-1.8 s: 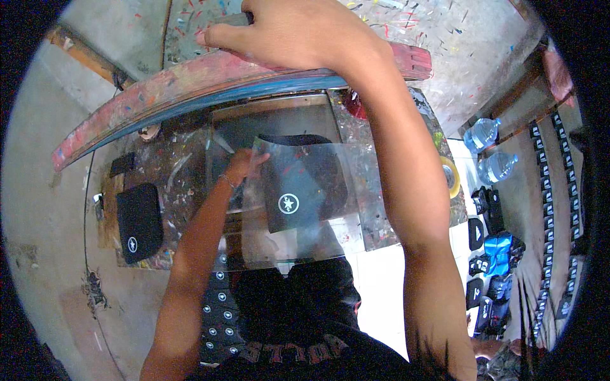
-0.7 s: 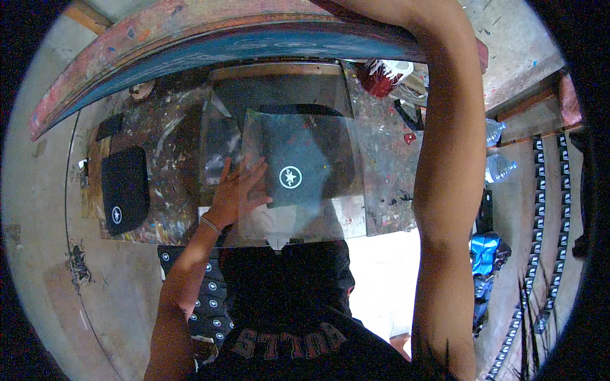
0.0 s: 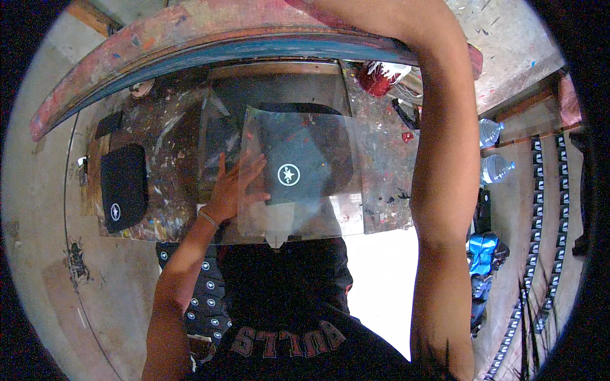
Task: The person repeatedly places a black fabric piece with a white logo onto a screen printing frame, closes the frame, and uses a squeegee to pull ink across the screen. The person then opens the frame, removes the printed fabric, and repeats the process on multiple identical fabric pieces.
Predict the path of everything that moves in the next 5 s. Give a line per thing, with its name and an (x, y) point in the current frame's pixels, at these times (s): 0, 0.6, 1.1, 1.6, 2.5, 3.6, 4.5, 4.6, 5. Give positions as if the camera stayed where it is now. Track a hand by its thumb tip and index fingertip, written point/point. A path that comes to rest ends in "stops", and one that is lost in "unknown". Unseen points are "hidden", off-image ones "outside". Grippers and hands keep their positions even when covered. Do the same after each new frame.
red screen printing frame with blue mesh: (250, 44) (249, 49) (249, 52) (231, 57) (248, 149) (240, 146) (242, 148) stops
small wooden squeegee: hidden hidden hidden hidden (291, 207) (287, 126) (292, 142) (293, 162) (294, 187)
transparent plastic sheet with logo: (299, 174) (299, 174) (299, 174) (374, 176) (395, 173) stops
left hand: (267, 199)/(263, 161) (267, 198)/(263, 160) (263, 195)/(260, 161) (338, 203)/(316, 146) (248, 241)/(237, 209) (254, 248)/(245, 223) (249, 245)/(236, 223) (249, 242)/(236, 218) (248, 237)/(238, 215)
right hand: outside outside/(331, 12) outside/(334, 16) outside/(323, 28) (299, 236)/(293, 211) (296, 133)/(290, 122) (302, 151)/(299, 137) (303, 171)/(298, 158) (307, 191)/(300, 180)

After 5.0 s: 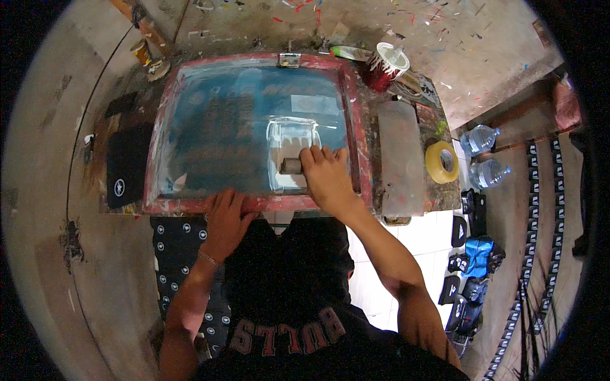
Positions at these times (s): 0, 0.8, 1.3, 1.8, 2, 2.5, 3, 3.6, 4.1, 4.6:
red screen printing frame with blue mesh: (255, 130) (256, 128) (261, 132) (255, 122) (256, 92) (249, 37) (230, 34) (266, 26) (282, 3) outside
small wooden squeegee: (301, 166) (302, 120) (299, 164) (304, 166) (310, 98) (316, 33) outside hidden hidden hidden
black fabric piece with white logo: (317, 124) (317, 124) (317, 124) (317, 124) (317, 124) (296, 144) (218, 193) (219, 209) (186, 281) (172, 260)
left hand: (252, 216)/(244, 194) (252, 218)/(245, 197) (254, 217)/(245, 196) (248, 200)/(233, 179) (227, 141)/(208, 116) (317, 214)/(307, 184) (271, 219)/(257, 198) (231, 253)/(234, 257) (205, 300)/(207, 302) (204, 285)/(214, 288)
right hand: (312, 170)/(307, 159) (311, 122)/(307, 112) (307, 170)/(304, 162) (288, 183)/(312, 158) (288, 112)/(330, 93) outside/(356, 24) outside outside outside outside

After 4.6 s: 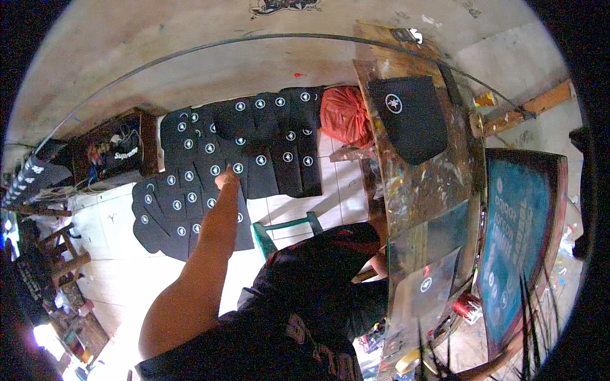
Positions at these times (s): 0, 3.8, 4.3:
red screen printing frame with blue mesh: (522, 243) (512, 294) (477, 289)
transparent plastic sheet with logo: (424, 293) (411, 288) (420, 343)
left hand: (228, 165)/(226, 176) (435, 291)/(436, 287) (441, 282)/(463, 261)
right hand: (533, 321)/(534, 319) (540, 302)/(532, 305) (456, 311)/(464, 316)

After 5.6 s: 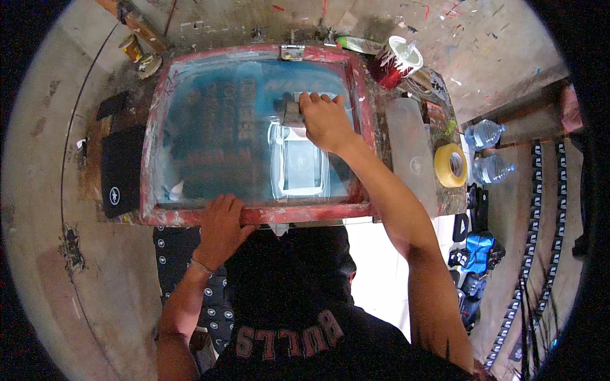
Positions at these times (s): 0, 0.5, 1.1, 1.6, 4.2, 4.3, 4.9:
red screen printing frame with blue mesh: (255, 130) (259, 132) (255, 91) (262, 29) (272, 7) (269, 8) (293, 16)
small wooden squeegee: (302, 113) (307, 178) (331, 58) hidden hidden hidden hidden
black fabric piece with white logo: (323, 147) (323, 147) (323, 147) (295, 141) hidden hidden hidden
left hand: (253, 226)/(241, 207) (254, 223)/(240, 206) (212, 138)/(187, 119) (303, 208)/(297, 181) (184, 240)/(178, 235) (193, 233)/(186, 224) (271, 201)/(266, 171)
right hand: (314, 120)/(309, 107) (310, 187)/(309, 175) (301, 79)/(353, 62) outside outside outside outside

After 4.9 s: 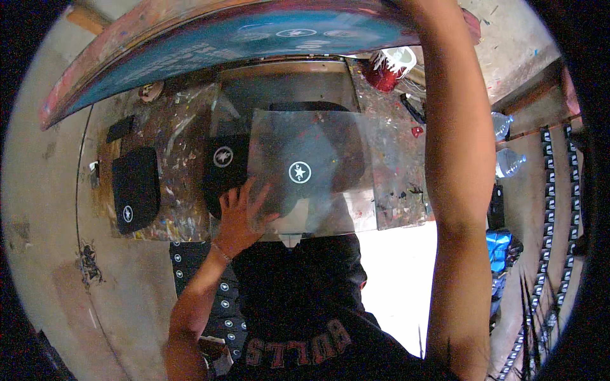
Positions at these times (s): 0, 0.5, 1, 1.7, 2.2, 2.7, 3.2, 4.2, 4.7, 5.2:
red screen printing frame with blue mesh: (257, 38) (271, 29) (279, 31) (273, 30) (268, 32) (269, 35) (268, 37) (265, 39) (265, 43) (265, 48)
black fabric piece with white logo: (246, 176) (292, 157) (309, 152) (319, 148) stops
left hand: (275, 215)/(269, 186) (316, 163)/(300, 135) (278, 190)/(260, 153) (284, 182)/(273, 141) (278, 193)/(272, 159) (278, 196)/(273, 161) (278, 195)/(273, 160) (277, 195)/(274, 160) stops

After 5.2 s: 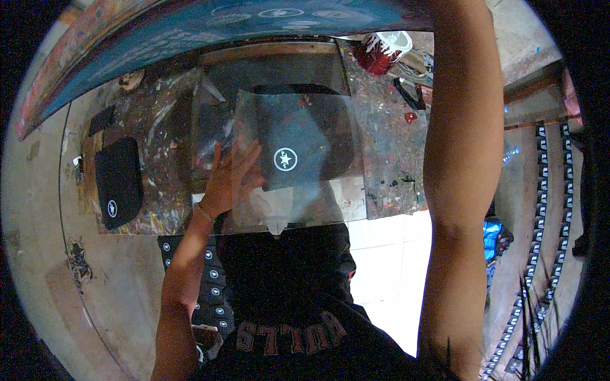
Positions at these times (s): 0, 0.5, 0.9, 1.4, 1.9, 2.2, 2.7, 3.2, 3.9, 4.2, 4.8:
red screen printing frame with blue mesh: (242, 26) (240, 32) (240, 137) (240, 133) (241, 131) (239, 133) (238, 140) (218, 79) (171, 29) (205, 22) outside
small wooden squeegee: hidden hidden (290, 199) (290, 172) (285, 111) (286, 150) (291, 193) (275, 11) outside outside hidden
black fabric piece with white logo: (305, 137) (303, 140) (303, 140) (303, 140) (303, 140) (303, 140) (303, 140) (303, 140) (210, 166) (198, 196) (206, 270)
left hand: (259, 179)/(256, 148) (287, 177)/(244, 116) (229, 225)/(221, 207) (237, 229)/(229, 212) (237, 234)/(230, 212) (246, 232)/(234, 204) (244, 225)/(232, 205) (273, 176)/(268, 158) (253, 219)/(238, 194) (213, 249)/(197, 244) (216, 305)/(215, 301)

